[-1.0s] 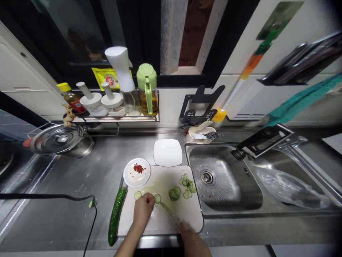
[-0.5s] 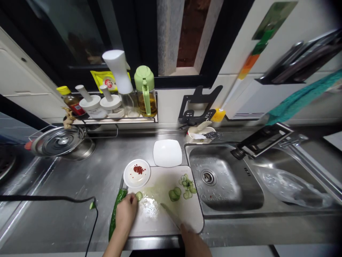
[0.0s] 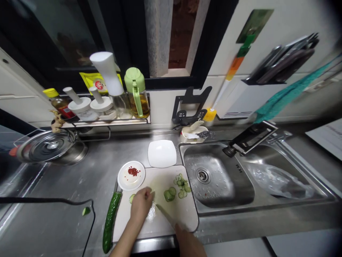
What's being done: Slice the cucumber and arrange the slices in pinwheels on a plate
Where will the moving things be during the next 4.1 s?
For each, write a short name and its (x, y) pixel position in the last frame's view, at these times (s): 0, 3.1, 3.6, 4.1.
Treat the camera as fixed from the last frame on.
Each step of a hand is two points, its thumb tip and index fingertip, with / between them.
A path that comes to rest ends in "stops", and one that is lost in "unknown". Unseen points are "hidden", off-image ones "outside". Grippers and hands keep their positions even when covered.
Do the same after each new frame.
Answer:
cucumber slice: hidden (153, 198) (134, 197) (133, 198)
left hand: (151, 193)/(151, 197) (147, 197)/(149, 203) (129, 198)/(131, 199) (161, 196)/(161, 195)

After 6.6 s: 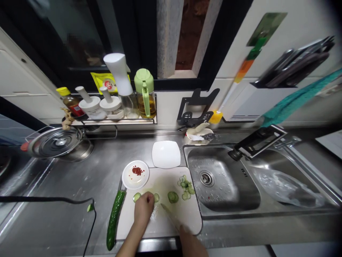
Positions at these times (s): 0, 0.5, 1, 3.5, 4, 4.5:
cucumber slice: (156, 197) (137, 197) (137, 197) (137, 197) hidden hidden
cucumber slice: (172, 196) (172, 196) (172, 196) (152, 197) (137, 197) (137, 198)
left hand: (150, 197)/(153, 201) (132, 198)/(134, 196) (162, 196)/(164, 190) (147, 197)/(149, 200) (133, 197)/(135, 197) (166, 199)/(170, 195)

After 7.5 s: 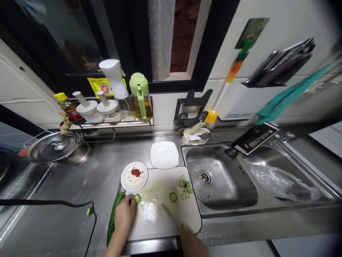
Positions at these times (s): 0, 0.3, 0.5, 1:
left hand: (133, 199)/(134, 199) (148, 195)/(150, 193) (166, 198)/(169, 196) (170, 200)/(172, 196)

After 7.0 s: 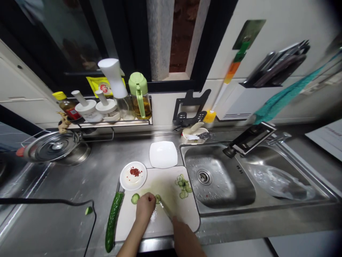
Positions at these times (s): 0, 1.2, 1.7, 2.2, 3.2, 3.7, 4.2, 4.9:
kitchen knife: (166, 209) (170, 216) (170, 218) (184, 220) (179, 193) (188, 190) stops
white square plate: (164, 154) (164, 154) (164, 154) (164, 154) (164, 154) (164, 154) (164, 155) (166, 167)
cucumber slice: (158, 198) (147, 198) (135, 198) stops
left hand: (152, 198)/(155, 201) (144, 199)/(145, 204) (130, 199)/(132, 199) (136, 211)/(133, 204) (137, 212)/(137, 205) (140, 211)/(139, 203) (151, 161)/(150, 160) (150, 174)/(151, 173)
right hand: (179, 237)/(170, 217) (188, 242)/(179, 225) (189, 241)/(178, 224) (191, 239)/(182, 215) (189, 214)/(186, 198) (183, 200)/(184, 190) (180, 163)/(179, 160) (184, 173)/(180, 172)

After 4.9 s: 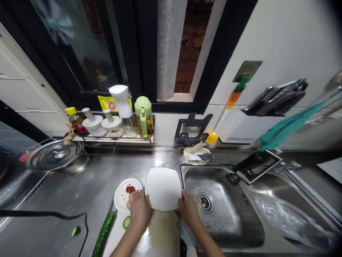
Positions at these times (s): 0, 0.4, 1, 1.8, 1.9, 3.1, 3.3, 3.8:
white square plate: (163, 188) (158, 227) (156, 231) stops
cucumber slice: (127, 222) (127, 222) (127, 222) (128, 222) (129, 222) (160, 230) (159, 224) (158, 212)
left hand: (145, 196)/(146, 193) (135, 237)/(137, 227) (133, 243)/(135, 233) (123, 224)/(126, 222) (123, 223)/(126, 223) unknown
right hand: (182, 198)/(178, 196) (182, 241)/(177, 227) (178, 245)/(174, 237) (174, 248)/(170, 243) (173, 247)/(169, 242) (164, 232)/(162, 235) (165, 229)/(164, 232) (164, 215)/(162, 217)

